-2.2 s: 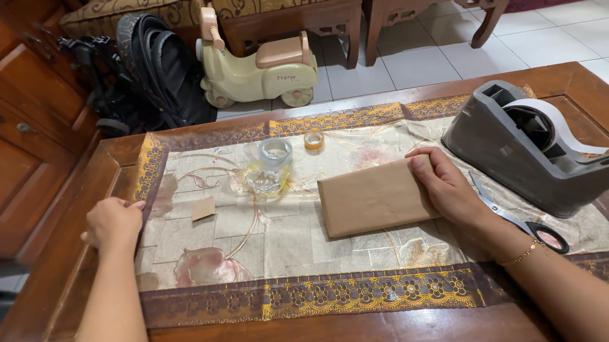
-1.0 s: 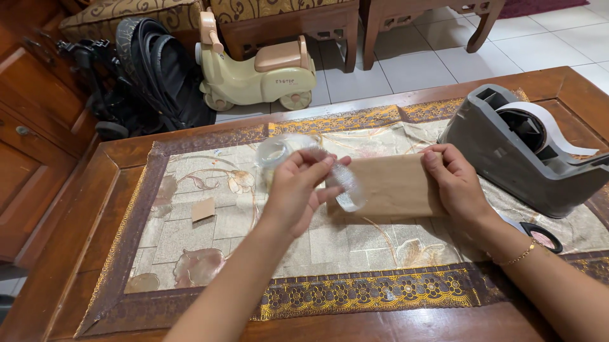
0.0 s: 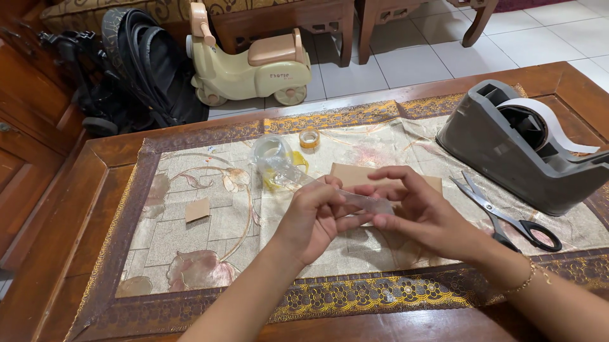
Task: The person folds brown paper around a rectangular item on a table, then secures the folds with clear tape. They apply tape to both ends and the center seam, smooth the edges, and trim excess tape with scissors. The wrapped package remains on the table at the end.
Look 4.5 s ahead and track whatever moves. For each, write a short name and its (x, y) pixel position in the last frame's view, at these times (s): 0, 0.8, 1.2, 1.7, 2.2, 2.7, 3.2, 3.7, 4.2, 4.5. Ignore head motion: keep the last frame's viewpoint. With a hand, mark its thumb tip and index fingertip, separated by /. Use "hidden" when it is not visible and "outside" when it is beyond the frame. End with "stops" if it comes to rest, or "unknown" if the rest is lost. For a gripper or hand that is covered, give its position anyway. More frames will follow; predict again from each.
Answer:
brown paper-wrapped package: (385, 185) (385, 185) (385, 185) (379, 182) (393, 212) (383, 237) stops
silver glitter ribbon: (357, 200) (376, 191) (375, 193) (377, 185) (319, 198) (338, 194) (379, 232) (383, 229) (383, 230) (395, 226)
left hand: (338, 195)/(337, 190) (312, 181)/(311, 181) (320, 186)/(321, 182) (314, 180)/(320, 173) (321, 198)/(328, 192) (336, 220)/(349, 218) (369, 224)/(370, 213) (369, 224)/(377, 217) (376, 228)/(365, 215) (375, 226)/(359, 209)
right hand: (384, 223)/(372, 184) (434, 196)/(450, 204) (434, 190)/(443, 199) (450, 163)/(449, 162) (451, 196)/(453, 189) (436, 210)/(424, 191) (400, 226)/(395, 220) (397, 226)/(390, 215) (390, 232)/(394, 212) (409, 212)/(407, 189)

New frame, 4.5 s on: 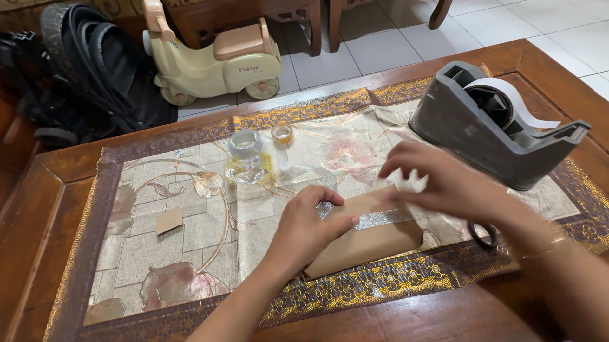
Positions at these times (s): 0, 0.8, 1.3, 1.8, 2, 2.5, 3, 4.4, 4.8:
silver glitter ribbon: (373, 219) (372, 219) (371, 220) (371, 220) (373, 219) (376, 220) (372, 220) (369, 222) (246, 216)
small piece of clear tape: hidden hidden hidden hidden hidden hidden hidden (377, 196) (361, 196)
left hand: (354, 221)/(337, 205) (353, 219)/(341, 204) (352, 220)/(341, 203) (354, 220)/(341, 203) (353, 220)/(342, 203) (355, 221)/(342, 204) (354, 220)/(341, 203) (353, 223)/(339, 197) (340, 204)/(350, 190)
right hand: (386, 204)/(382, 181) (442, 88)/(435, 87) (439, 83)/(427, 82) (474, 107)/(452, 86) (488, 130)/(467, 121) (482, 140)/(474, 123) (477, 126)/(468, 116) (381, 192)/(379, 174) (379, 198)/(375, 160)

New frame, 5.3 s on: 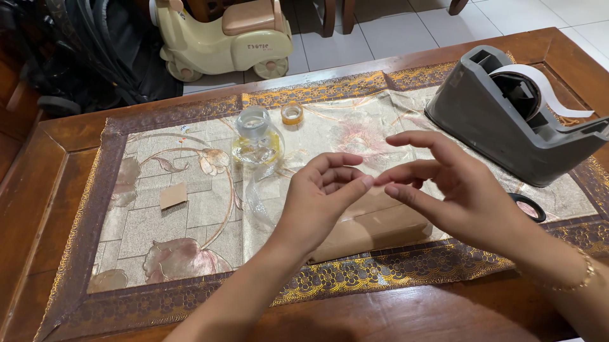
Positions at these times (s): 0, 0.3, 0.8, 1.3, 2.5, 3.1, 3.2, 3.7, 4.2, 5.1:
brown paper-wrapped package: (371, 220) (371, 220) (371, 220) (372, 204) (360, 217) stops
silver glitter ribbon: (259, 195) (259, 195) (417, 192) (420, 180) (365, 207) stops
small piece of clear tape: (373, 181) (349, 163) (358, 185) hidden (357, 184) (354, 199) (356, 201) (355, 205) (356, 207) (359, 211)
left hand: (365, 184)/(359, 164) (352, 171)/(340, 155) (362, 188)/(332, 155) (392, 238)/(338, 147) (362, 184)/(328, 149) (355, 199)/(333, 175) (355, 202)/(332, 176) (352, 204)/(327, 177) (353, 206)/(326, 178) (357, 214)/(331, 177)
right hand: (399, 195)/(394, 146) (465, 227)/(437, 182) (429, 191)/(429, 180) (437, 168)/(441, 165) (383, 221)/(376, 209) (381, 209)/(371, 207) (382, 209)/(372, 207) (382, 209)/(373, 206) (376, 210)/(371, 206) (380, 220)/(364, 213)

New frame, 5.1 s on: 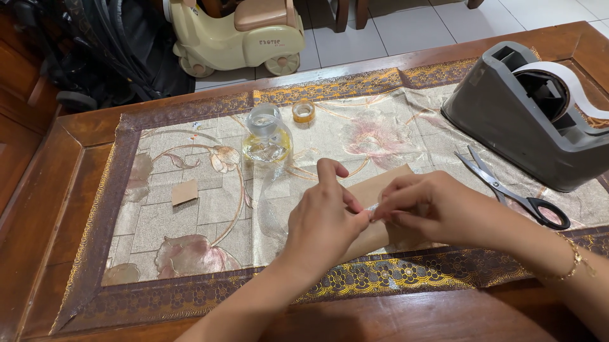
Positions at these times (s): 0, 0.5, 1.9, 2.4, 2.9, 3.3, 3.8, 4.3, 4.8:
brown paper-wrapped package: (371, 217) (365, 218) (372, 194) (381, 201) (380, 194) stops
silver glitter ribbon: (372, 211) (374, 212) (284, 194) (385, 152) (388, 160) (392, 170) (396, 175) (390, 184) (392, 184)
black-handled scissors: (506, 193) (506, 193) (506, 193) (506, 193) (506, 193) (506, 193) (506, 193) (504, 194) (515, 211)
left hand: (367, 215)/(341, 177) (359, 205)/(334, 180) (253, 184)/(261, 173) (396, 154)/(393, 146) (397, 172)/(387, 168) (393, 175)/(386, 163) (386, 187)/(388, 176) (386, 182)/(385, 175) (394, 180)/(392, 174)
right hand: (391, 222)/(375, 214) (392, 236)/(367, 225) (388, 230)/(372, 141) (389, 228)/(382, 164) (401, 172)/(391, 166) (406, 165)/(404, 168) (419, 166)/(418, 170) (505, 226)/(516, 200) (538, 237)/(531, 200)

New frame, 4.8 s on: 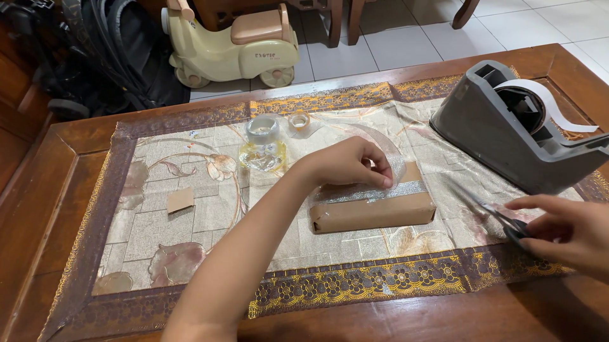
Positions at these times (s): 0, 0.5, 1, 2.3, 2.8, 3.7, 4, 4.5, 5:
silver glitter ribbon: (384, 192) (384, 191) (384, 192) (393, 190) (393, 190) (279, 190) (271, 186) (374, 195) (382, 195)
black-handled scissors: (500, 218) (442, 266) (417, 254) (463, 239) (454, 185) (424, 150) stops
left hand: (387, 188)/(385, 182) (389, 186)/(387, 181) (389, 186)/(387, 180) (335, 128)/(327, 130) (239, 188)/(235, 188) (294, 206)/(293, 194) (300, 203)/(291, 185) (353, 197)/(335, 167) (368, 199)/(362, 202)
right hand: (521, 243)/(515, 208) (467, 293)/(452, 267) (429, 279)/(418, 252) (476, 267)/(464, 232) (454, 194)/(464, 188) (392, 235)/(373, 142) (395, 235)/(373, 143) (393, 235)/(371, 145) (393, 235)/(373, 152)

